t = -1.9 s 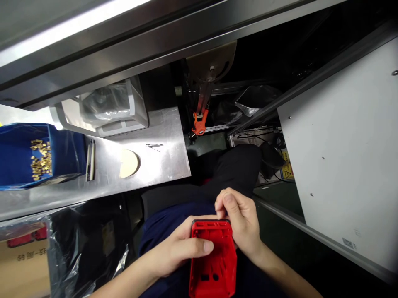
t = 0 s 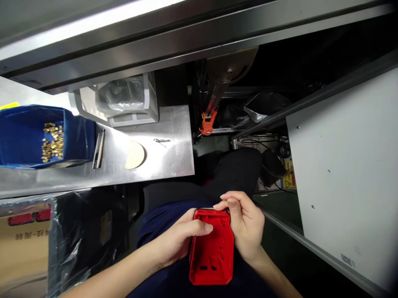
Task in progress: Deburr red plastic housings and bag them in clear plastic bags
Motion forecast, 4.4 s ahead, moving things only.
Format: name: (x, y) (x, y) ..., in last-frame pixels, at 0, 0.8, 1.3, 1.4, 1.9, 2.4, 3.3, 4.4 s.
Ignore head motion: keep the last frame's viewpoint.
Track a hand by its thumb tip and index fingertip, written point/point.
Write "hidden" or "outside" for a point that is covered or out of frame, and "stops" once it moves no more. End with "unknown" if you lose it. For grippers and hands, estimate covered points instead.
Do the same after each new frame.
red plastic housing with black trim: (211, 247) (213, 263) (179, 259) (170, 255) (148, 235) (188, 231) (201, 237) (193, 249)
small metal nail clipper: (162, 142) (162, 142) (162, 142) (162, 142) (174, 156) (196, 208) (201, 217) (211, 212)
left hand: (213, 229)/(222, 226) (213, 251)/(227, 228) (158, 285)/(204, 214) (152, 275)/(194, 211) (122, 246)/(175, 193) (184, 241)/(196, 189) (206, 250)/(208, 196) (187, 231)/(210, 203)
right hand: (229, 200)/(222, 199) (261, 216)/(249, 217) (186, 160)/(185, 157) (164, 151)/(165, 145) (170, 157)/(174, 158) (193, 214)/(194, 206) (201, 223)/(201, 219) (212, 218)/(211, 217)

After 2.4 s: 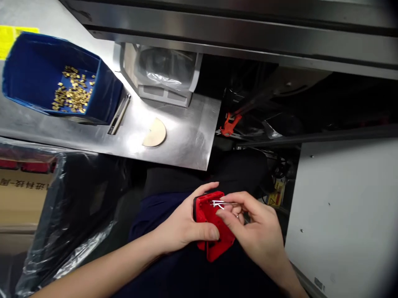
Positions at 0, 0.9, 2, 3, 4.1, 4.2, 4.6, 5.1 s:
red plastic housing with black trim: (215, 226) (225, 235) (225, 245) (224, 243) (219, 251) (216, 252) (199, 220) (204, 196)
small metal nail clipper: (223, 204) (223, 214) (235, 212) (227, 213) (214, 157) (205, 140) (197, 140) (197, 140)
left hand: (222, 236)/(219, 186) (239, 249)/(228, 195) (229, 227)/(238, 203) (231, 228)/(237, 198) (231, 277)/(234, 210) (230, 284)/(232, 211) (212, 226)/(208, 186) (199, 167)/(207, 172)
right hand: (221, 210)/(222, 202) (225, 220)/(225, 217) (238, 219)/(240, 218) (235, 223)/(232, 217) (211, 158)/(215, 157) (201, 148)/(205, 145) (211, 155)/(211, 150) (211, 219)/(208, 218)

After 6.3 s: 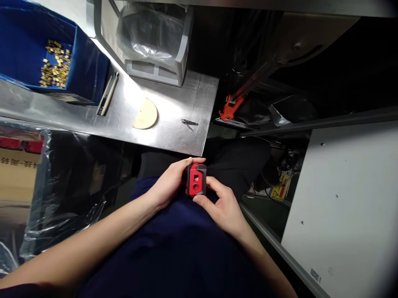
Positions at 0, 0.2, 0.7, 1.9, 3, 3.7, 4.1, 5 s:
red plastic housing with black trim: (197, 180) (196, 179) (195, 174) (202, 177) (162, 178) (133, 198) (148, 205) (160, 204)
cream half-round sponge: (146, 114) (146, 114) (146, 114) (146, 114) (146, 114) (157, 130) (167, 215) (174, 207)
left hand: (194, 158)/(205, 161) (190, 155)/(203, 157) (192, 158)/(203, 155) (206, 176)/(208, 152) (149, 156)/(174, 152) (119, 171)/(147, 167) (142, 165)/(164, 178) (160, 169)/(177, 177)
right hand: (194, 198)/(194, 184) (194, 197)/(194, 184) (192, 194)/(195, 178) (207, 164)/(207, 179) (187, 161)/(184, 173) (152, 139)/(152, 131) (167, 222)/(173, 216) (174, 208)/(178, 210)

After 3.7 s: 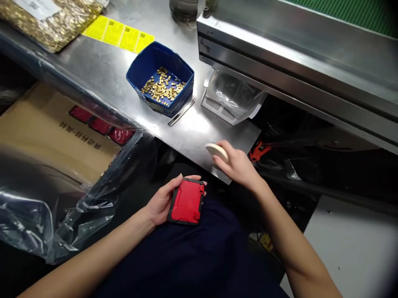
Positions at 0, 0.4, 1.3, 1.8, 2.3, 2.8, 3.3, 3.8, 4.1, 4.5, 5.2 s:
red plastic housing with black trim: (187, 202) (200, 213) (200, 214) (201, 213) (198, 211) (199, 214) (199, 215) (198, 214) (198, 213) (199, 212) (191, 206)
cream half-round sponge: (217, 152) (217, 228) (217, 222) (214, 221) (219, 213) (223, 224) (215, 221) (213, 217) (211, 216) (202, 216) (213, 158)
left hand: (185, 175)/(200, 178) (205, 178)/(212, 193) (210, 184)/(215, 194) (212, 185)/(215, 192) (209, 184)/(215, 193) (207, 186)/(213, 194) (210, 188)/(212, 197) (211, 187)/(214, 194) (208, 185)/(212, 195) (210, 185)/(213, 197) (192, 177)/(202, 184)
right hand: (214, 159)/(214, 152) (218, 235)/(217, 230) (217, 224)/(218, 226) (216, 225)/(217, 229) (221, 218)/(221, 217) (220, 218)/(218, 221) (212, 218)/(221, 228) (213, 216)/(223, 224) (211, 213)/(222, 219) (208, 223)/(214, 223) (215, 154)/(214, 158)

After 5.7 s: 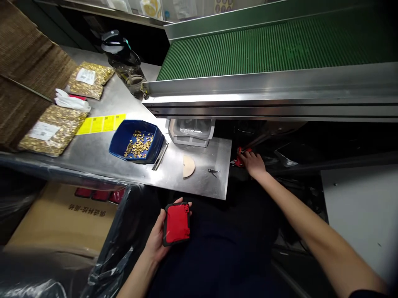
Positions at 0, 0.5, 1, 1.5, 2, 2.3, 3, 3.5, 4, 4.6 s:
red plastic housing with black trim: (177, 223) (178, 223) (182, 226) (177, 222) (195, 226) (185, 213) (210, 189) (214, 185) stops
orange air blow gun: (241, 157) (245, 197) (213, 225) (230, 214) (221, 220) (253, 183) (246, 157) stops
left hand: (165, 207)/(181, 200) (171, 210)/(178, 202) (181, 221)/(182, 202) (172, 220)/(173, 193) (188, 243)/(194, 199) (177, 205)/(179, 193) (202, 182)/(197, 173) (194, 173)/(193, 170) unknown
right hand: (246, 160)/(240, 153) (250, 198)/(242, 195) (222, 231)/(225, 227) (231, 226)/(241, 223) (232, 225)/(232, 221) (252, 182)/(245, 176) (247, 159)/(241, 151) (251, 172)/(258, 163) (255, 204)/(251, 200) (232, 183)/(230, 177)

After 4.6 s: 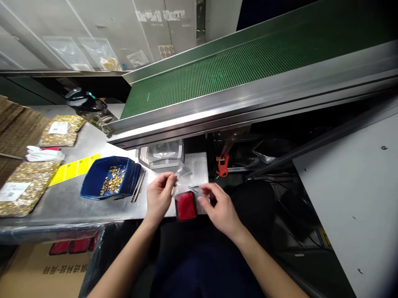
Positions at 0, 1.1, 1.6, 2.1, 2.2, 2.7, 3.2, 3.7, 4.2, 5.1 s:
red plastic housing with black trim: (186, 206) (186, 206) (186, 206) (186, 206) (186, 206) (203, 208) (207, 231) (214, 214) (213, 213) (210, 210)
small clear plastic bag: (185, 180) (213, 202) (209, 208) (183, 253) (174, 253) (178, 239) (195, 216) (212, 203) (213, 210) (210, 206)
left hand: (174, 175)/(176, 178) (208, 197)/(207, 193) (197, 209)/(198, 208) (171, 250)/(167, 268) (162, 246)/(159, 266) (163, 233)/(153, 258) (191, 216)/(183, 235) (198, 218)/(201, 218) (213, 233)/(218, 239) (206, 212)/(208, 211)
right hand: (201, 198)/(201, 192) (221, 199)/(230, 204) (216, 204)/(219, 208) (197, 223)/(198, 230) (189, 221)/(187, 229) (206, 220)/(205, 220) (217, 248)/(219, 256) (220, 224)/(218, 227) (218, 221)/(217, 227) (204, 220)/(209, 229)

